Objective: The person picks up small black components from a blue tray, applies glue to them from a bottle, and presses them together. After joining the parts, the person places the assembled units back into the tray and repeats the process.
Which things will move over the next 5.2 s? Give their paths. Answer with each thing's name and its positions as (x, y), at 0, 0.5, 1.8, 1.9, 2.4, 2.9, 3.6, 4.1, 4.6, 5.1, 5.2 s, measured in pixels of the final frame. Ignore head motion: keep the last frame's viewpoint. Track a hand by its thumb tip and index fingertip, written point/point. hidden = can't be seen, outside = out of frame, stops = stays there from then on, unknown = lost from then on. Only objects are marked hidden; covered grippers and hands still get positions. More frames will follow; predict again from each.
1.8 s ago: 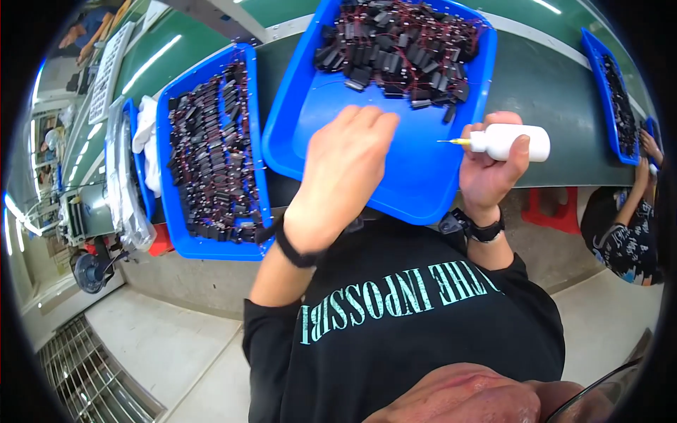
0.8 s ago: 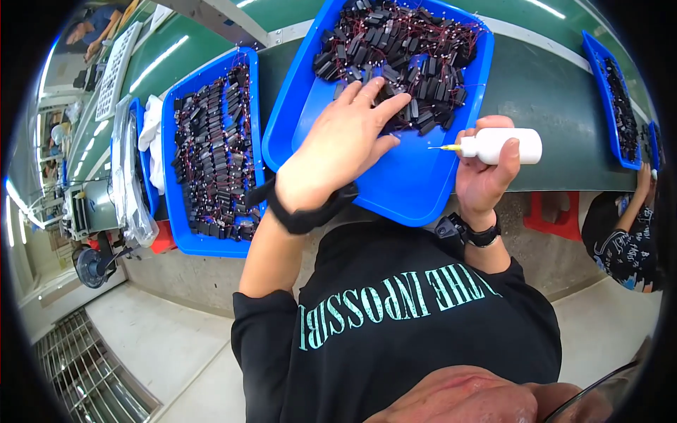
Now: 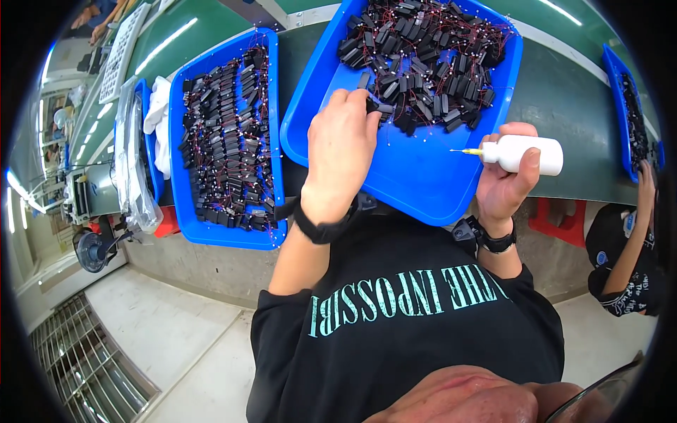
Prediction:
white glue bottle: (523, 155) (505, 189) (493, 176) (493, 176) (495, 175) (507, 182) (494, 177) (495, 179) (514, 181) (529, 156) (527, 158)
small bunch of black wired components: (373, 107) (406, 153) (405, 159) (405, 159) (407, 160) (407, 160) (412, 165) (412, 166) (408, 160) (184, 175) (192, 168)
left hand: (377, 113)/(364, 95) (413, 167)/(408, 134) unknown
right hand: (539, 150)/(504, 127) (499, 198)/(491, 150) (479, 178)/(477, 141) (480, 177)/(477, 140) (484, 172)/(478, 138) (499, 181)/(490, 144) (481, 176)/(481, 140) (484, 172)/(481, 140) (519, 182)/(498, 146) (537, 156)/(511, 125) (533, 159)/(508, 128)

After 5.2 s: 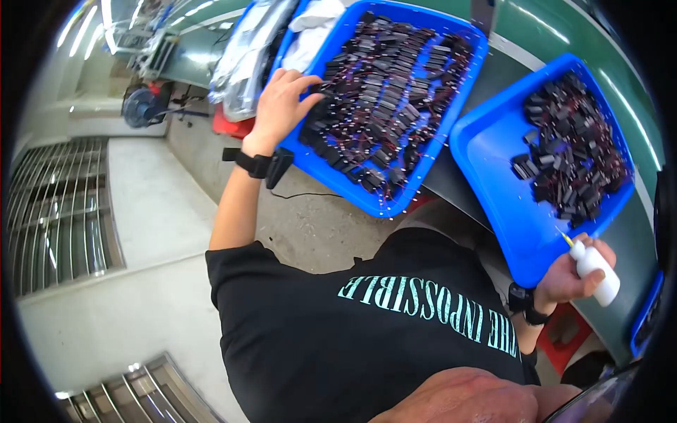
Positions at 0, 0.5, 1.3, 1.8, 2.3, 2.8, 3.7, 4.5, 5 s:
white glue bottle: (596, 272) (591, 271) (589, 268) (589, 265) (588, 263) (594, 279) (584, 281) stops
larger bunch of black wired components: (524, 167) (524, 167) (511, 165) (519, 167) (506, 184) (514, 188) (536, 210) stops
left hand: (315, 97)/(316, 79) (384, 121)/(393, 105) (504, 168)/(514, 157) (513, 158)/(530, 154) (491, 179)/(512, 169) (502, 202)/(513, 173) (525, 221)/(542, 191) (525, 220)/(542, 190) unknown
right hand: (600, 275)/(595, 242) (596, 274)/(590, 239) (592, 271)/(585, 236) (591, 268)/(586, 233) (586, 263)/(580, 231) (598, 283)/(594, 244) (585, 280)/(586, 250) (582, 273)/(584, 249) (583, 274)/(584, 247)

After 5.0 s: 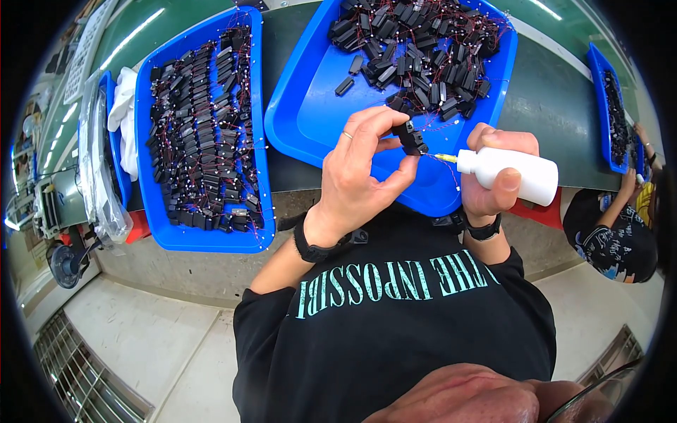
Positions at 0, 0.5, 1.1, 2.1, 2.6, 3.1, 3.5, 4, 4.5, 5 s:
right hand: (506, 173)/(492, 139) (504, 178)/(493, 138) (534, 178)/(508, 133) (507, 170)/(497, 131) (513, 164)/(494, 127) (514, 164)/(494, 127) (518, 161)/(493, 125) (509, 172)/(490, 131) (517, 170)/(500, 132) (524, 167)/(499, 131)

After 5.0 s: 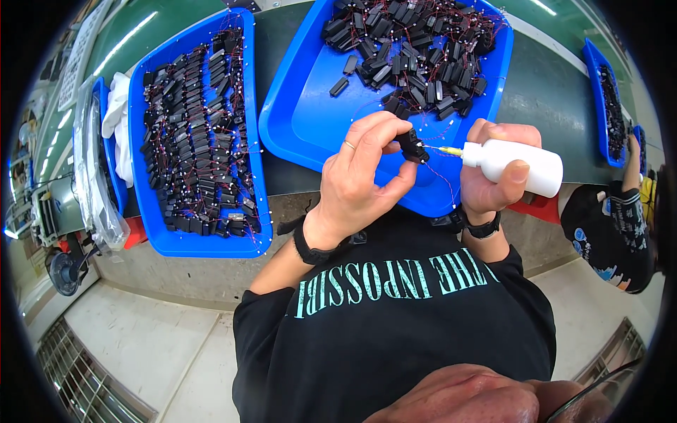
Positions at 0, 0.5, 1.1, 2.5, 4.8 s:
white glue bottle: (515, 166) (515, 174) (517, 160) (521, 145) (500, 165)
larger bunch of black wired components: (413, 147) (414, 148) (415, 150) (386, 146) (398, 143)
right hand: (523, 167)/(497, 130) (518, 179)/(494, 140) (526, 162)/(500, 123) (534, 150)/(505, 108) (490, 162)/(481, 126)

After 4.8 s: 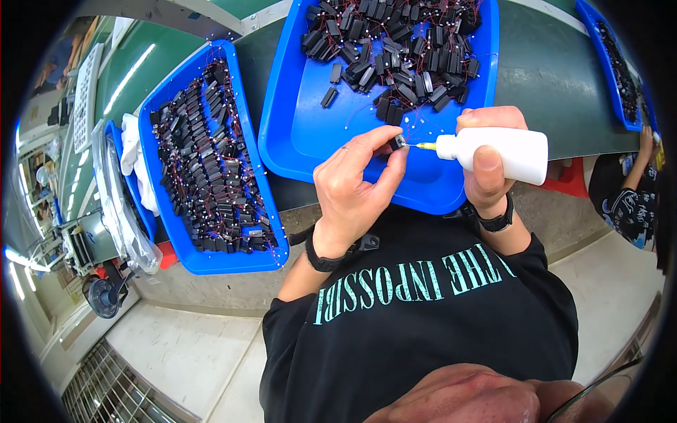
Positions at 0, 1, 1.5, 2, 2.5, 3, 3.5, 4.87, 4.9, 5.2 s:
white glue bottle: (495, 152) (519, 137) (526, 120) (525, 107) (523, 115) (525, 129) (522, 153) (499, 153) stops
larger bunch of black wired components: (394, 144) (387, 148) (280, 194) (182, 221) hidden hidden hidden hidden hidden hidden
black wired component: (329, 97) (329, 97) (329, 97) (329, 97) (329, 97) (329, 97) (377, 122) (404, 147) stops
left hand: (395, 149)/(393, 129) (388, 158)/(379, 144) (293, 204)/(270, 184) (187, 223)/(177, 215) (180, 231)/(168, 218) (336, 112)/(327, 114) (375, 134)/(368, 123) unknown
right hand: (480, 153)/(471, 113) (522, 138)/(489, 100) (537, 117)/(503, 90) (533, 100)/(497, 79) (534, 111)/(498, 86) (540, 127)/(498, 98) (532, 162)/(498, 116) (480, 149)/(476, 113) stops

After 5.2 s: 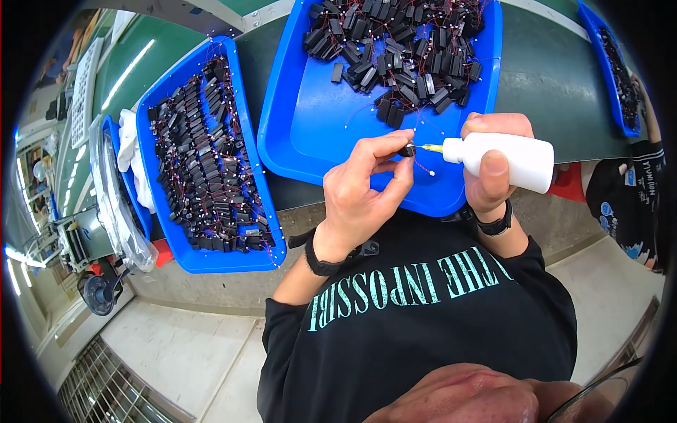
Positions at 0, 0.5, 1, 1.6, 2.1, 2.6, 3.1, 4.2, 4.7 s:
white glue bottle: (501, 160) (520, 150) (524, 124) (511, 139) (507, 143) (508, 176) (494, 165) (495, 162) (505, 159)
black wired component: (407, 151) (390, 163) (186, 229) hidden hidden hidden hidden hidden hidden
black wired component: (337, 73) (337, 73) (337, 73) (337, 73) (327, 65) (390, 149) (399, 153) (401, 153) (399, 145)
left hand: (406, 158)/(400, 139) (377, 172)/(375, 152) (185, 235)/(180, 228) (283, 153)/(282, 145) (324, 87)/(321, 81) (397, 159)/(393, 138) (398, 161)/(394, 138) stops
right hand: (486, 156)/(478, 119) (526, 151)/(499, 112) (532, 118)/(498, 90) (517, 143)/(484, 108) (510, 149)/(480, 111) (501, 199)/(483, 135) (470, 172)/(464, 130) (476, 163)/(469, 123) (494, 163)/(478, 120)

